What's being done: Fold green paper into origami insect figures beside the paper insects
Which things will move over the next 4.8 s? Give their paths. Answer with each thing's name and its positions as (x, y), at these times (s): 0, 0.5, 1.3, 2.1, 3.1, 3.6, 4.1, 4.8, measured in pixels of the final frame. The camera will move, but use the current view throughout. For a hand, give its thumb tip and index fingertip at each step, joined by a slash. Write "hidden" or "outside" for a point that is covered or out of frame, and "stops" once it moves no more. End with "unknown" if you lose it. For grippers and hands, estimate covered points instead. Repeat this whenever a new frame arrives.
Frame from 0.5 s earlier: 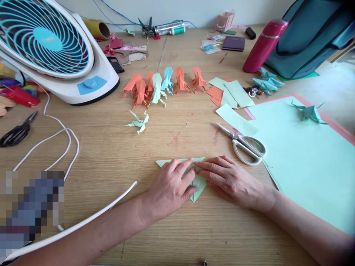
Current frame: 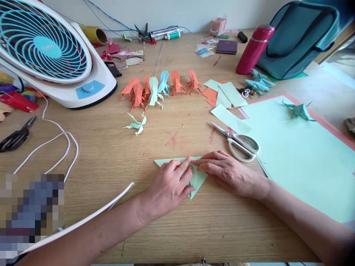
light green folded origami paper: (192, 174) (191, 174) (188, 173) (190, 171) (190, 181) (190, 182) (193, 176) (195, 179)
left hand: (195, 188)/(192, 169) (196, 191)/(194, 167) (187, 183)/(194, 175) (184, 184)/(193, 177) (191, 171)/(182, 157) (186, 164)/(177, 163) (191, 147)/(190, 148) (193, 167)/(199, 160)
right hand: (209, 173)/(196, 170) (220, 194)/(207, 185) (210, 188)/(197, 182) (205, 207)/(193, 203) (206, 179)/(198, 178) (208, 178)/(199, 177) (210, 175)/(201, 173) (210, 174)/(203, 177)

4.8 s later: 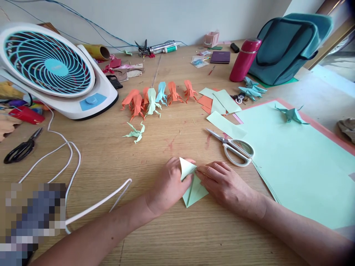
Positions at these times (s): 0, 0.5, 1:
right hand: (206, 180)/(200, 183) (210, 178)/(196, 176) (210, 178)/(195, 174)

